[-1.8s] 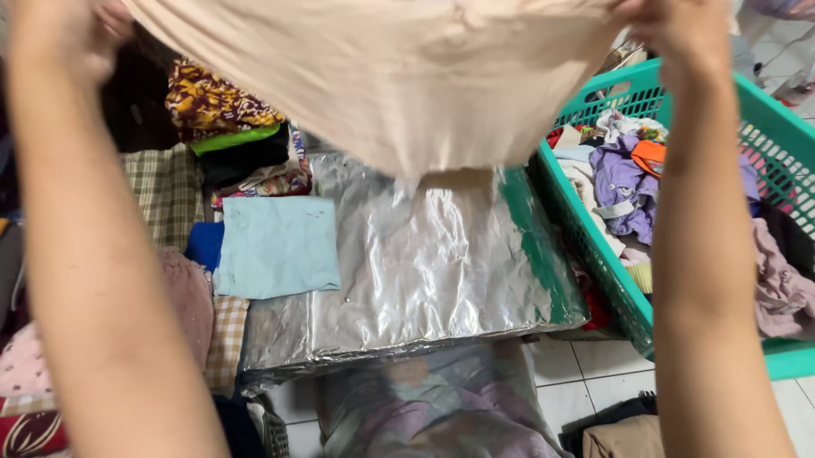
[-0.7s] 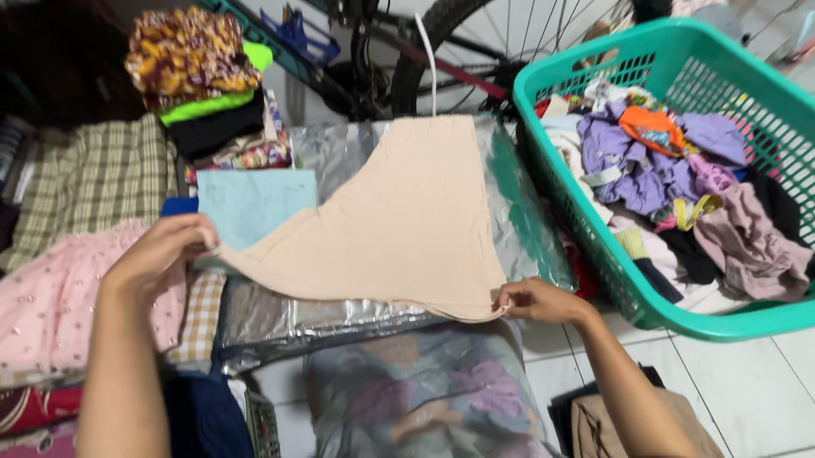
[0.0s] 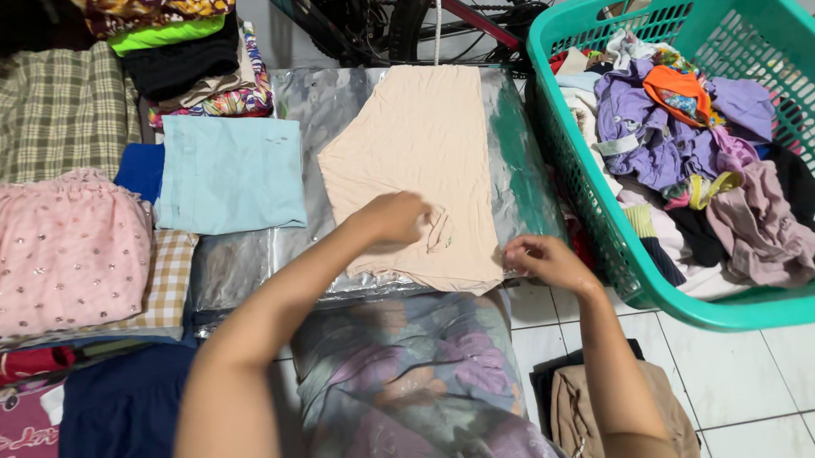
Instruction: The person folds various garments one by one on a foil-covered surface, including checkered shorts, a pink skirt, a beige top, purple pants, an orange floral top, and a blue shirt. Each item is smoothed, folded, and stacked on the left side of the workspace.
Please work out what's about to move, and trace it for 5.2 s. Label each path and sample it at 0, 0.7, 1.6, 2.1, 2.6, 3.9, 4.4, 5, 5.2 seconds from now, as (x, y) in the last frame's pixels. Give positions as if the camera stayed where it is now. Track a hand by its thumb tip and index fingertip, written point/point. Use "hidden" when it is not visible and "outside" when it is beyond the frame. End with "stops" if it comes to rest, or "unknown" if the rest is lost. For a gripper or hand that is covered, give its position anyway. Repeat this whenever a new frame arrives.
beige garment: (418, 172) (405, 165) (424, 185) (427, 185) (419, 203) (421, 207) (419, 194) (418, 182) (415, 179)
left hand: (414, 235)/(422, 223) (322, 268)/(328, 256) (390, 156)/(386, 136) (432, 160)/(430, 131) (421, 170)/(414, 138) (420, 173)/(407, 140) (410, 126)/(412, 112) (379, 102)/(388, 91) (402, 169)/(406, 148)
right hand: (508, 256)/(504, 254) (461, 235)/(455, 227) (486, 78)/(493, 79) (471, 61)/(467, 62) (485, 142)/(485, 144) (492, 136)/(499, 138) (487, 105)/(491, 96) (481, 100)/(490, 84) (455, 148)/(456, 139)

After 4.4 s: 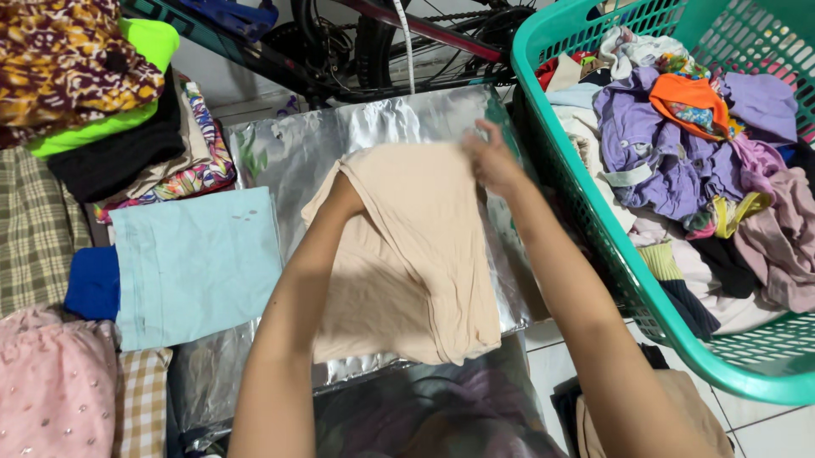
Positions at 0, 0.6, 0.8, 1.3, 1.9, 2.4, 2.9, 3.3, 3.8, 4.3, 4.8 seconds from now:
beige garment: (407, 252) (405, 241) (402, 244) (390, 247) (417, 253) (429, 249) (436, 256) (432, 263) (428, 271) (419, 269) (347, 287)
left hand: (389, 181)/(389, 163) (351, 158)/(359, 144) (386, 234)/(388, 211) (323, 322)/(301, 310) (440, 335)/(433, 326) (455, 328)/(444, 287) (414, 390)/(423, 344) (424, 379)/(432, 359) (401, 236)/(390, 217) (413, 259)/(391, 242) (313, 283)/(326, 263)
right hand: (469, 144)/(473, 133) (463, 141)/(470, 123) (442, 203)/(441, 193) (302, 213)/(306, 199) (424, 185)/(425, 179) (429, 193)/(428, 169) (485, 358)/(451, 302) (478, 367)/(448, 356) (441, 235)/(443, 219) (415, 293)/(416, 257) (385, 235)/(381, 209)

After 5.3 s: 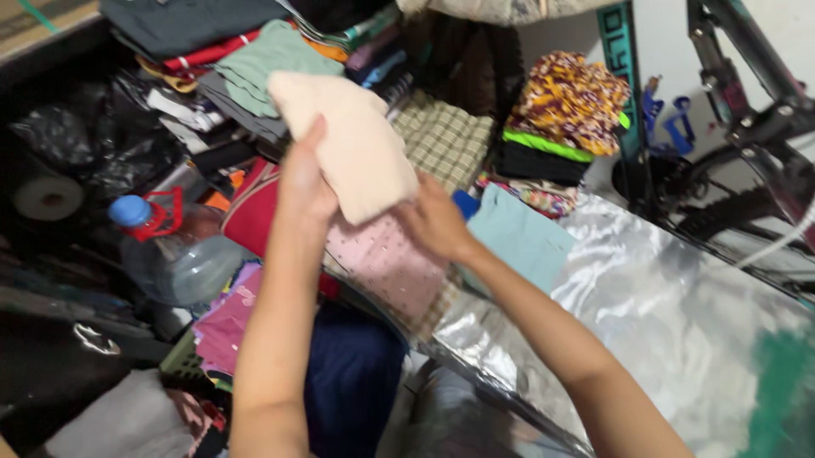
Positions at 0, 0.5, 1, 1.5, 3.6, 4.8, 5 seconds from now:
beige garment: (350, 142) outside (344, 2) outside hidden hidden hidden
purple pants: hidden hidden hidden hidden outside (604, 300) (595, 296)
left hand: (321, 117)/(342, 106) outside outside (468, 60)/(409, 34) outside (511, 220)/(514, 207) (513, 250)/(492, 244)
right hand: (401, 213)/(397, 185) (342, 253)/(338, 227) (347, 252)/(338, 221) (517, 244)/(512, 219) outside (633, 410)/(655, 390) (568, 377)/(584, 329)

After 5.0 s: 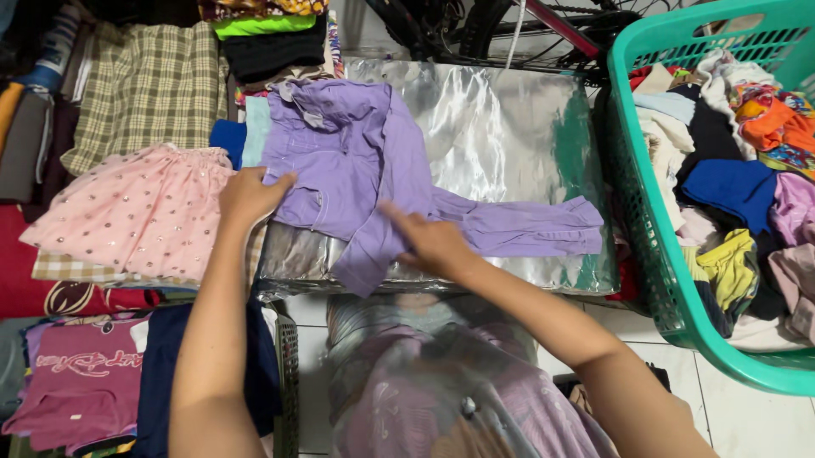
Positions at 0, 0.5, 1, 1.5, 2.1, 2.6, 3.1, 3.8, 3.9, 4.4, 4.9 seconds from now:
purple pants: (376, 178) (391, 176) (398, 182) (403, 176) (388, 172) (389, 167) (384, 171) (384, 179) (389, 179) (391, 178) (384, 184)
left hand: (290, 180)/(273, 185) (274, 168)/(266, 170) (269, 152)/(253, 144) (402, 159)/(398, 138) (289, 172)/(256, 180) (288, 187)/(265, 180) (258, 143)/(241, 133) (395, 193)/(398, 182) (397, 184)/(400, 179) (409, 185)/(413, 180) (405, 162)/(410, 156)
right hand: (401, 258)/(387, 212) (581, 177)/(590, 174) (588, 257)/(593, 263) (603, 239)/(608, 238) (587, 256)/(580, 253) (603, 218)/(598, 213) (600, 215)/(600, 230) (597, 242)/(597, 246) (595, 240)/(596, 246) (598, 240)/(603, 255) (465, 268)/(477, 231)

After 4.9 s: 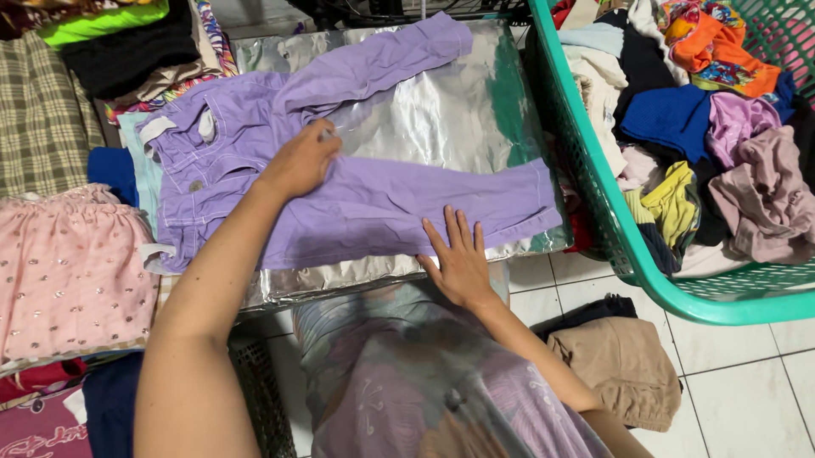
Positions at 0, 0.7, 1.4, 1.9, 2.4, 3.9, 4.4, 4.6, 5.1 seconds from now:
purple pants: (318, 178) (329, 176) (326, 179) (313, 181) (321, 168) (324, 171) (331, 165) stops
left hand: (331, 153)/(336, 145) (391, 240)/(389, 191) (389, 255)/(388, 175) (390, 260)/(394, 193) (299, 239)/(286, 237) (314, 251)/(246, 219) (263, 200)/(248, 191) (266, 203)/(245, 186) (272, 200)/(242, 178)
right hand: (418, 257)/(424, 216) (551, 209)/(563, 212) (556, 172)/(549, 190) (484, 189)/(498, 168) (248, 186)/(238, 173) (193, 170)/(188, 155) (233, 168)/(213, 158) (220, 146)/(214, 138) (223, 189)/(221, 178)

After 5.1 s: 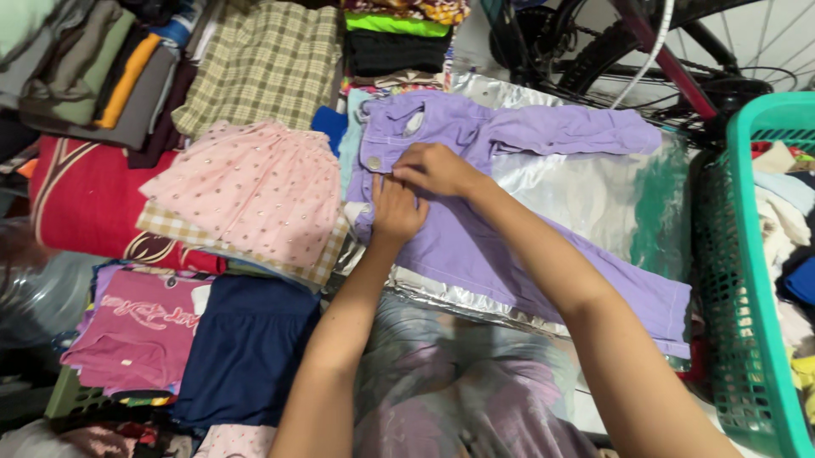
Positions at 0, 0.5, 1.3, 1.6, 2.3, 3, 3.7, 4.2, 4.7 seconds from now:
purple pants: (484, 197) (476, 196) (483, 203) (487, 217) (477, 240) (486, 257) (480, 255) (477, 252) (471, 246)
green laundry basket: (770, 261) (770, 261) (770, 261) (770, 261) (770, 261) (770, 261) (770, 261) (770, 261) outside
left hand: (424, 197)/(412, 169) (414, 139)/(399, 120) (378, 110)/(385, 91) (375, 140)/(386, 119) (482, 186)/(481, 178) (498, 208)/(500, 202) (493, 206)/(498, 199) stops
right hand: (403, 171)/(403, 162) (635, 134)/(645, 131) (692, 208)/(699, 194) (665, 227)/(662, 226) (679, 323)/(661, 316) (693, 349)/(685, 348) (686, 354)/(690, 357) (694, 377)/(702, 364) (740, 409)/(742, 401)

